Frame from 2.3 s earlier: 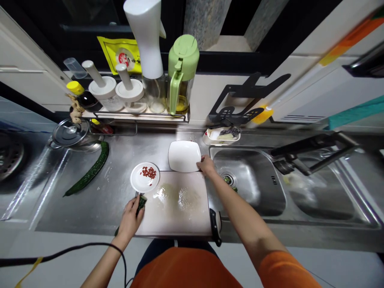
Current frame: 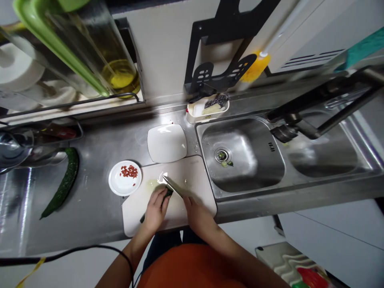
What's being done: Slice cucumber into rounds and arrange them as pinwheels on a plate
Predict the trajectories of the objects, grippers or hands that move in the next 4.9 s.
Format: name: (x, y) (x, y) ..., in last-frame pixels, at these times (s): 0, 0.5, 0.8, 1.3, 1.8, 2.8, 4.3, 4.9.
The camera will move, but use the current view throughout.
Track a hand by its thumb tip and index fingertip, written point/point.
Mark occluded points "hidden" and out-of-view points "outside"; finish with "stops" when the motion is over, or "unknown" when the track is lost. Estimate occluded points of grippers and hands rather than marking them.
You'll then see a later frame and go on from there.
black-handled kitchen knife: (177, 190) (178, 196) (180, 198) (181, 198) (180, 198) (177, 194) hidden (175, 193)
right hand: (194, 209)/(183, 197) (203, 216)/(185, 202) (204, 218)/(187, 206) (204, 218)/(189, 208) (204, 216)/(189, 208) (200, 211)/(186, 206) unknown

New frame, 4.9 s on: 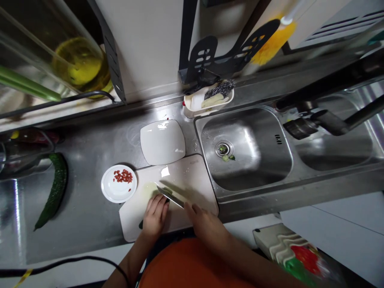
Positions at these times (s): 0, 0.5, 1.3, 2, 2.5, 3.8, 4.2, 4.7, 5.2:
black-handled kitchen knife: (173, 198) (179, 206) (176, 202) (171, 196) hidden (180, 207) (179, 206) (179, 205) (175, 201)
right hand: (199, 217)/(185, 210) (205, 224)/(192, 217) (200, 219)/(189, 215) (194, 214)/(184, 211) unknown

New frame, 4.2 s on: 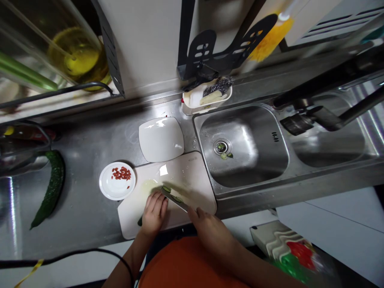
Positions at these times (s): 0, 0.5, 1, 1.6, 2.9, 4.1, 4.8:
black-handled kitchen knife: (178, 202) (178, 202) (174, 198) (170, 193) (182, 194) (197, 207) (190, 191)
cucumber slice: hidden hidden hidden hidden (171, 181) (177, 173) (177, 173)
left hand: (165, 202)/(167, 196) (165, 201)/(166, 195) (165, 201)/(166, 195) (165, 201)/(167, 194) (165, 201)/(167, 193) (168, 194)/(170, 184) (165, 202)/(165, 191)
right hand: (201, 219)/(190, 214) (200, 217)/(189, 215) (197, 215)/(187, 212) (193, 211)/(184, 209) (204, 212)/(192, 206) (223, 222)/(204, 211) (212, 205)/(199, 196)

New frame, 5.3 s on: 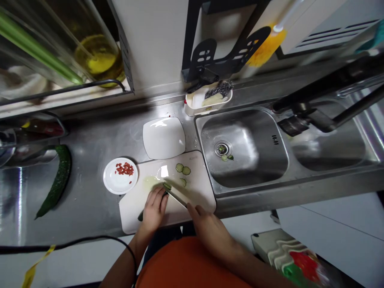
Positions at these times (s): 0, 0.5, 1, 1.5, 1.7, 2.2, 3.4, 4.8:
black-handled kitchen knife: (179, 199) (179, 198) (179, 198) (177, 197) (176, 196) (174, 192) (171, 186) (179, 199)
right hand: (202, 219)/(187, 206) (203, 218)/(188, 207) (202, 217)/(189, 211) (200, 214)/(187, 209) (199, 212)/(186, 208) (195, 209)/(185, 206) (191, 204)/(181, 200) (202, 215)/(191, 212)

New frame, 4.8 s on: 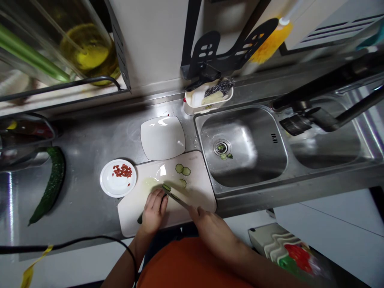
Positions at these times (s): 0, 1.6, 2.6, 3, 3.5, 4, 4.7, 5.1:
black-handled kitchen knife: (179, 201) (170, 191) (180, 201) (180, 202) (178, 200) (175, 198) (171, 192) (169, 190)
right hand: (204, 218)/(192, 215) (190, 205)/(182, 204) (202, 218)/(190, 213) (204, 220)/(192, 215) (201, 216)/(190, 212) (197, 213)/(186, 211) (191, 208)/(183, 207) (187, 204)/(181, 202)

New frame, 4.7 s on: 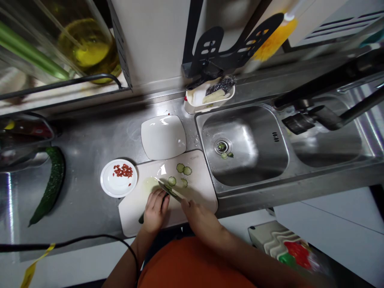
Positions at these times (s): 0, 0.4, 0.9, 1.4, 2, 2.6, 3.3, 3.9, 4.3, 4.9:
black-handled kitchen knife: (172, 192) (170, 190) (173, 190) (180, 201) (180, 200) (176, 198) (171, 191) (170, 189) (175, 186) (182, 187)
left hand: (167, 199)/(168, 192) (167, 199)/(168, 191) (167, 200)/(168, 191) (166, 200)/(168, 193) (166, 199)/(168, 193) (166, 199)/(168, 193) (166, 199)/(168, 192) (166, 199)/(169, 192) (166, 200)/(168, 191) (184, 201)/(185, 191)
right hand: (192, 208)/(185, 206) (189, 203)/(182, 202) (193, 205)/(184, 202) (203, 219)/(191, 213) (202, 218)/(192, 215) (199, 214)/(188, 211) (191, 206)/(183, 205) (188, 204)/(181, 202) (196, 203)/(187, 198) (198, 201)/(192, 192)

